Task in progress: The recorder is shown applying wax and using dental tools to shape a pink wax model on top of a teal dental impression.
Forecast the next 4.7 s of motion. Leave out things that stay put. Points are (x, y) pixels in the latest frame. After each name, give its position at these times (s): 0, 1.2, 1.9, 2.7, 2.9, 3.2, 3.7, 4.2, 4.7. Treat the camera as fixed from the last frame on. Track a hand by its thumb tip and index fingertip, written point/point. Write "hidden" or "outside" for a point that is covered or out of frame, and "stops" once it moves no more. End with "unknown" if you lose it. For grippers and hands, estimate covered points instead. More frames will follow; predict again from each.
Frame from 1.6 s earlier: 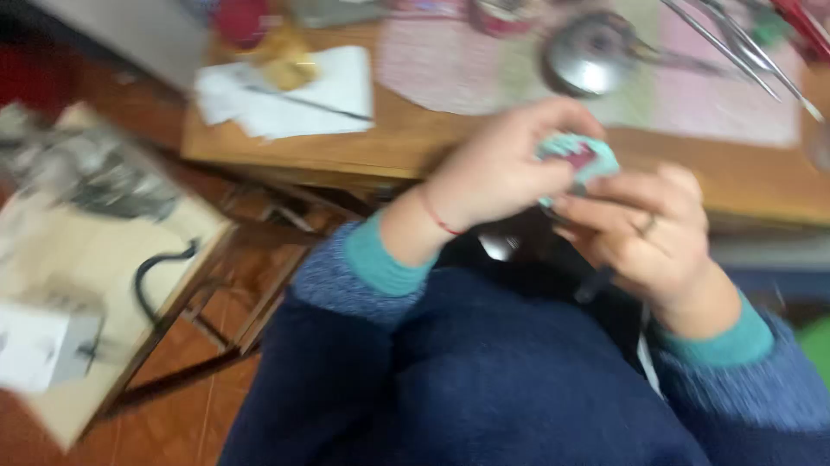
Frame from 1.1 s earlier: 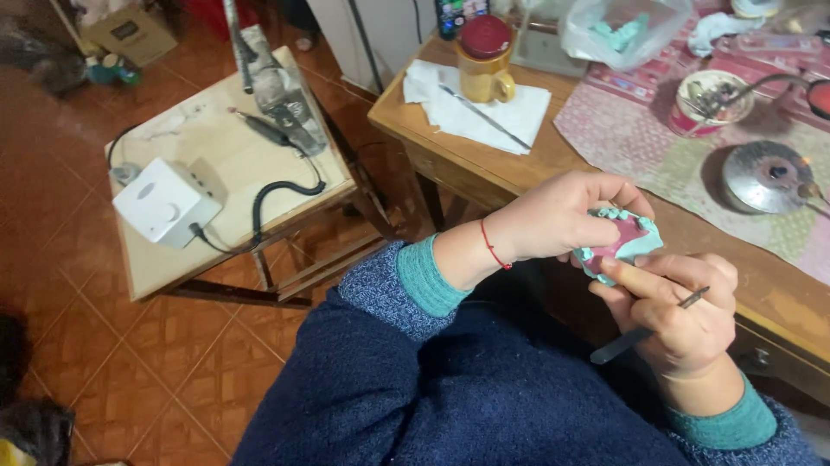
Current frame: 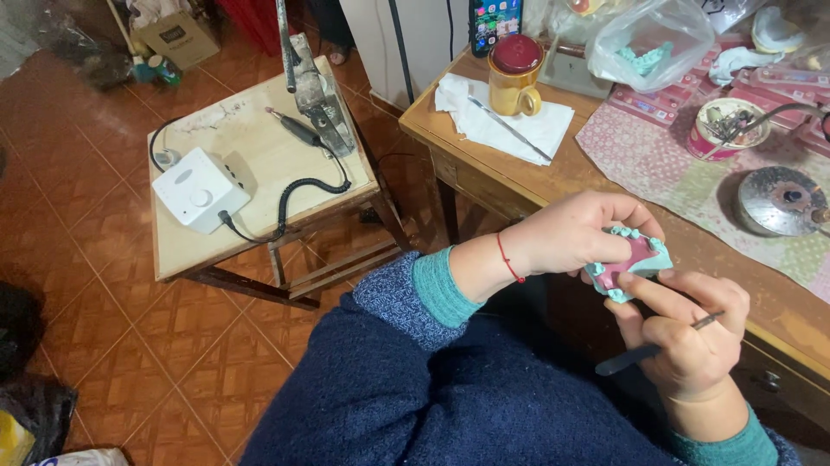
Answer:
metal scalpel: (661, 343) (663, 343) (661, 353) (653, 352) (655, 348) (650, 347) (655, 350) (687, 348) (693, 344)
left hand: (637, 252)/(658, 243) (635, 254)/(659, 243) (632, 255)/(654, 247) (639, 253)/(659, 245) (640, 254)/(660, 245) (637, 251)/(659, 241) (632, 249)/(655, 237) (616, 260)/(652, 235) (629, 274)/(639, 251)
right hand: (607, 293)/(655, 328) (607, 293)/(651, 329) (611, 299)/(653, 335) (596, 311)/(644, 335) (613, 295)/(647, 330) (614, 294)/(645, 329) (624, 296)/(647, 332) (655, 297)/(683, 327) (658, 296)/(686, 318)

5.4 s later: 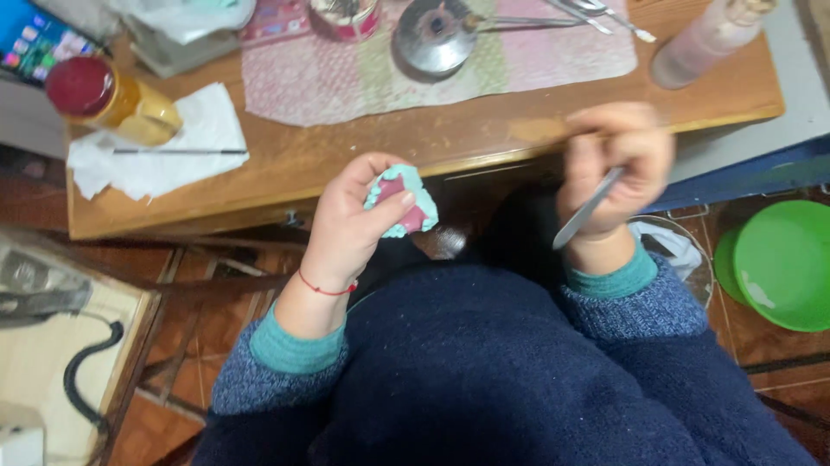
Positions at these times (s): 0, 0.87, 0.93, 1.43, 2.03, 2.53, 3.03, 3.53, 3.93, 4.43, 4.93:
teal dental cast with pink wax: (402, 201) (426, 164) (427, 165) (424, 168) (423, 173) (421, 196) (422, 200) (423, 200) (428, 203) stops
metal scalpel: (602, 194) (540, 208) (527, 213) (522, 212) (561, 195) (715, 100) (611, 190) (536, 216) (509, 237) (517, 224) (491, 245)
translucent plastic torch bottle: (707, 41) (495, 178) (480, 186) (475, 188) (519, 164) (690, 60) (640, 87) stops
left hand: (410, 197)/(407, 174) (428, 199)/(415, 126) (428, 199)/(414, 127) (425, 202)/(414, 135) (423, 207)/(413, 140) (419, 205)/(423, 163) (420, 202)/(425, 172) (422, 201)/(423, 171) (427, 203)/(426, 174) stops
right hand: (582, 134)/(609, 155) (493, 209)/(541, 190) (475, 218)/(521, 195) (470, 215)/(516, 199) (503, 198)/(549, 184) (683, 67)/(703, 47) (641, 173)/(568, 169) (495, 199)/(496, 190) (462, 214)/(469, 202) (466, 205)/(497, 202) (440, 210)/(464, 218)

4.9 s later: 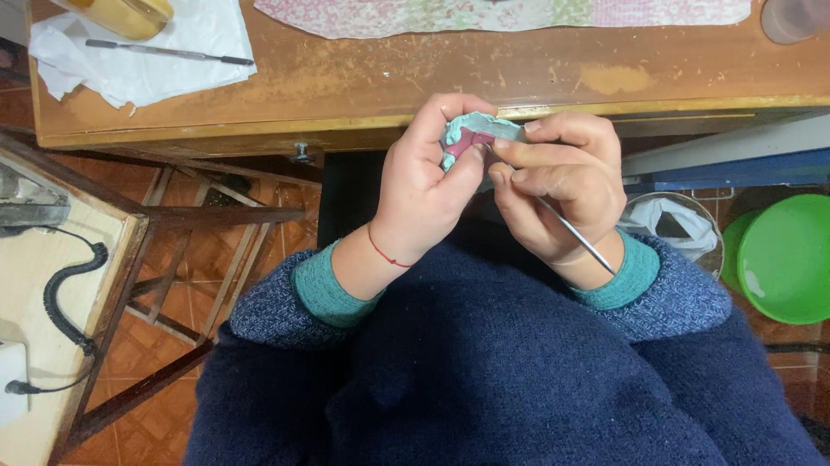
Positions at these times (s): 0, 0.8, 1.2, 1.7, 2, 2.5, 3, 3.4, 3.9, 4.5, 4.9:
teal dental cast with pink wax: (480, 144) (474, 145) (474, 145) (471, 148) (470, 152) (470, 154) (473, 158) (475, 160) (480, 154) stops
metal scalpel: (552, 211) (544, 216) (543, 214) (543, 215) (543, 216) (546, 221) (551, 224) (557, 224) (561, 225) (550, 221) (543, 220)
left hand: (478, 146)/(486, 111) (471, 144)/(479, 110) (471, 145)/(478, 111) (470, 148)/(476, 113) (469, 148)/(477, 118) (468, 153)/(481, 121) (476, 152)/(485, 125) (479, 155)/(489, 128) (474, 157)/(488, 122) stops
right hand: (491, 158)/(525, 174) (481, 162)/(520, 182) (485, 164)/(519, 180) (489, 169)/(516, 183) (489, 170)/(513, 183) (493, 173)/(514, 187) (498, 176)/(518, 188) (503, 185)/(522, 195) (501, 182)/(536, 194) (491, 168)/(526, 188) (491, 166)/(527, 189)

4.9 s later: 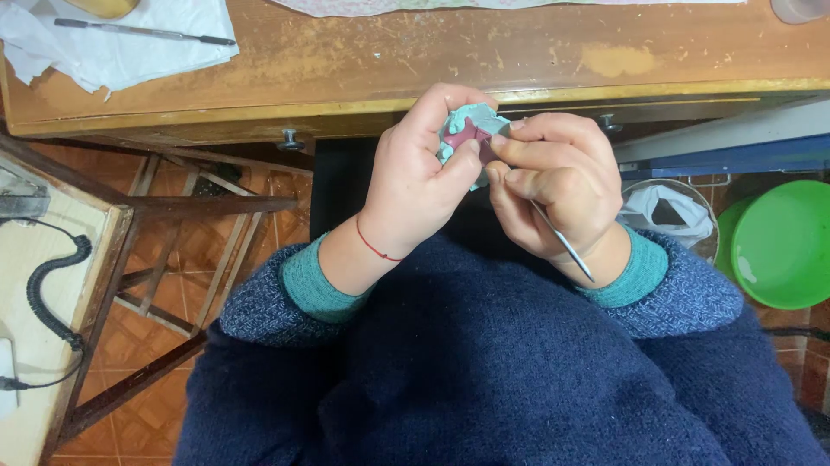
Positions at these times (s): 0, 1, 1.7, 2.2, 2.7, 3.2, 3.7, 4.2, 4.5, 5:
teal dental cast with pink wax: (473, 141) (470, 146) (486, 155) (531, 204) (552, 193) (528, 138) (458, 40) (480, 11) (474, 6) (470, 14)
metal scalpel: (538, 210) (546, 210) (593, 201) (724, 249) (791, 263) (788, 222) outside outside outside outside
left hand: (473, 143)/(484, 107) (471, 144)/(483, 109) (480, 148)/(495, 116) (529, 198)/(550, 174) (549, 190)/(572, 163) (532, 147)/(547, 104) (449, 24)/outside (470, 13)/outside (465, 24)/outside (471, 39)/outside
right hand: (485, 155)/(522, 178) (492, 168)/(531, 178) (529, 168)/(562, 165) (592, 221)/(633, 221) (743, 248)/(756, 260) (718, 207)/(726, 205) (791, 153)/(788, 87) outside (691, 14)/outside (682, 11)/outside

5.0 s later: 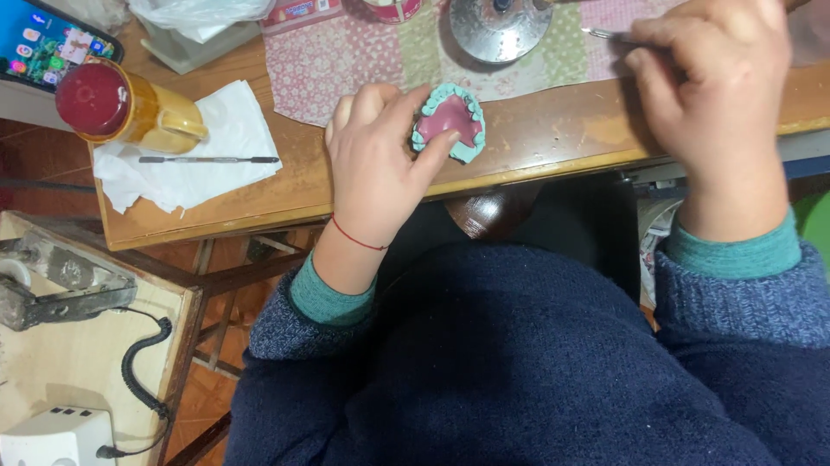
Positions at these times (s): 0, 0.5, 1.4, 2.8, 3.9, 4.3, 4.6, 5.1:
teal dental cast with pink wax: (449, 122) (462, 139) (485, 163) (486, 166) (463, 168) (458, 165) (452, 155) (454, 162)
translucent plastic torch bottle: (809, 31) (809, 31) (809, 31) (809, 31) (809, 31) (809, 31) (809, 31) (780, 49)
left hand: (453, 139)/(423, 90) (461, 144)/(457, 114) (489, 161)/(495, 134) (486, 160)/(494, 135) (464, 158)/(473, 126) (458, 156)/(463, 119) (452, 146)/(454, 112) (451, 151)/(461, 107)
right hand: (642, 81)/(637, 65) (478, 156)/(478, 100) (513, 155)/(519, 142) (513, 153)/(523, 150) (517, 152)/(517, 152) (524, 152)/(505, 151) (725, 106)/(753, 96) (718, 85)/(818, 25)

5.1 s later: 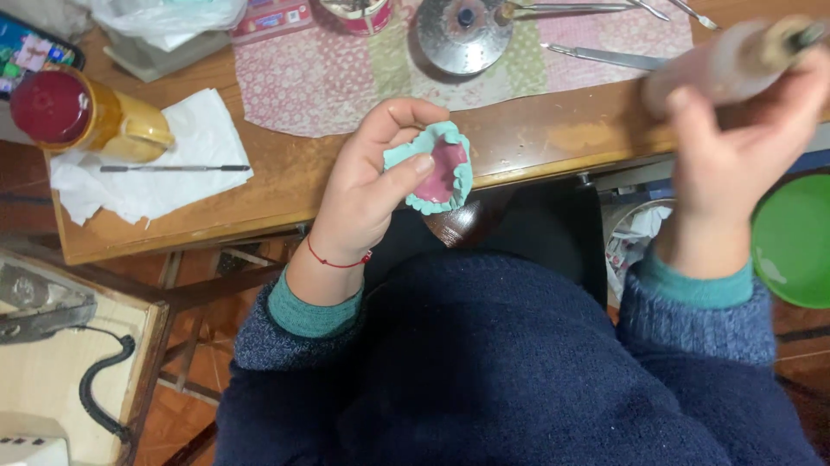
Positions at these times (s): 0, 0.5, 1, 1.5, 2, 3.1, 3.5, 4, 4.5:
teal dental cast with pink wax: (432, 168) (428, 181) (423, 182) (434, 184) (443, 190) (449, 214) (451, 216) (443, 220) (437, 221)
metal scalpel: (615, 58) (615, 58) (615, 58) (615, 58) (609, 81) (563, 255) (559, 254) (552, 248) (545, 243)
translucent plastic torch bottle: (729, 65) (500, 194) (616, 134) (750, 50) stops
left hand: (428, 157)/(438, 114) (391, 134)/(427, 120) (425, 166)/(435, 121) (439, 177)/(441, 144) (448, 180)/(452, 152) (462, 205)/(473, 172) (465, 208)/(475, 178) (461, 212)/(467, 182) (456, 214)/(460, 186)
right hand: (676, 96)/(760, 43) (493, 227)/(516, 162) (590, 169)/(639, 107) (766, 64)/(791, 48) (632, 77)/(621, 66) (510, 233)/(523, 224) (511, 238)/(539, 230) (500, 231)/(537, 231) (494, 227)/(537, 225)

